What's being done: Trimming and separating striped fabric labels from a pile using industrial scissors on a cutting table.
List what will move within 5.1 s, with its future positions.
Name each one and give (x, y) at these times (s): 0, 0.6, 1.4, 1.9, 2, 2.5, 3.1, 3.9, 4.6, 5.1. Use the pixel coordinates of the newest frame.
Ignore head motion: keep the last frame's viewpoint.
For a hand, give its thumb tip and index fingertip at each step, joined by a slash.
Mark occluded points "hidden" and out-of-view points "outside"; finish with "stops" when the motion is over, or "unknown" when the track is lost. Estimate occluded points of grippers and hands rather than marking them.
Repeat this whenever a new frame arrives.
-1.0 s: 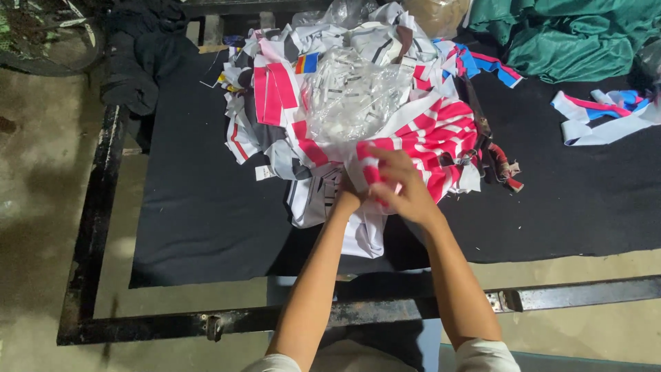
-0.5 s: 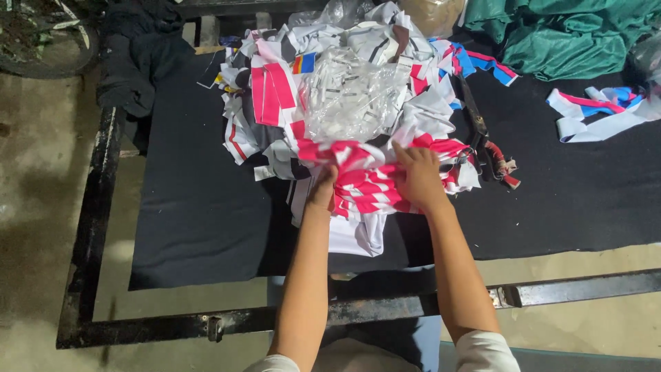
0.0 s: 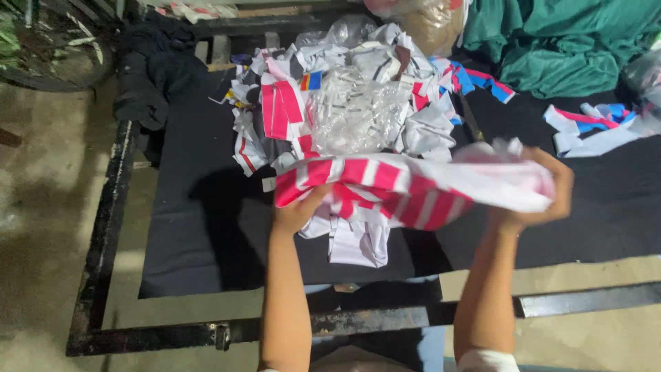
pink and white striped fabric: (403, 188) (428, 118) (427, 129) (403, 128) (402, 132) (402, 136) (396, 137) (388, 137) (397, 132) (398, 137)
large scissors with wrapped handles: (474, 128) (474, 128) (474, 128) (474, 128) (474, 128) (487, 161) (501, 157) (413, 131) (381, 179) (398, 189)
left hand: (320, 195)/(330, 183) (319, 98)/(303, 86) (361, 153)/(341, 152) (343, 153)/(339, 151) (340, 151)/(336, 149) (339, 144)/(326, 148) (345, 148)/(339, 147) (341, 137)/(343, 131) (334, 136)/(336, 130) (325, 135)/(322, 129)
right hand: (523, 158)/(532, 155) (485, 58)/(516, 1) (497, 173)/(502, 174) (424, 171)/(419, 164) (433, 167)/(427, 163) (477, 177)/(491, 176) (490, 175)/(492, 168) (432, 166)/(411, 172) (402, 241)/(388, 239) (419, 231)/(410, 246)

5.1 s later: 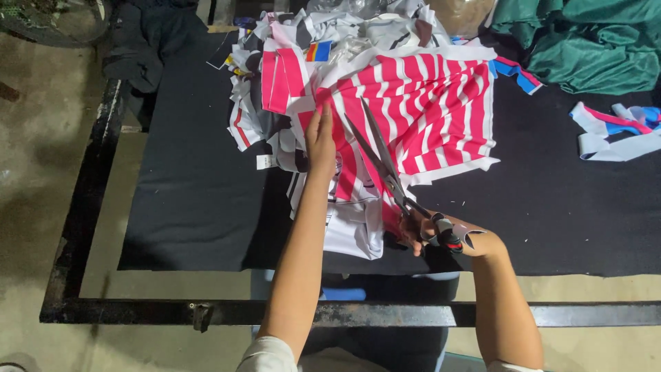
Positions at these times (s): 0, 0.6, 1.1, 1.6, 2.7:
pink and white striped fabric: (408, 122) (409, 121) (418, 114) stops
large scissors with wrapped handles: (397, 188) (394, 187) (397, 167) (400, 164) (404, 163)
left hand: (326, 113)/(324, 106) (328, 112)/(324, 104) (354, 120)/(351, 111) (355, 119)/(351, 109) (367, 122)/(374, 128)
right hand: (420, 230)/(408, 244) (405, 236)/(406, 245) (397, 206)/(388, 211) (392, 208)/(389, 214) (395, 212)/(385, 210)

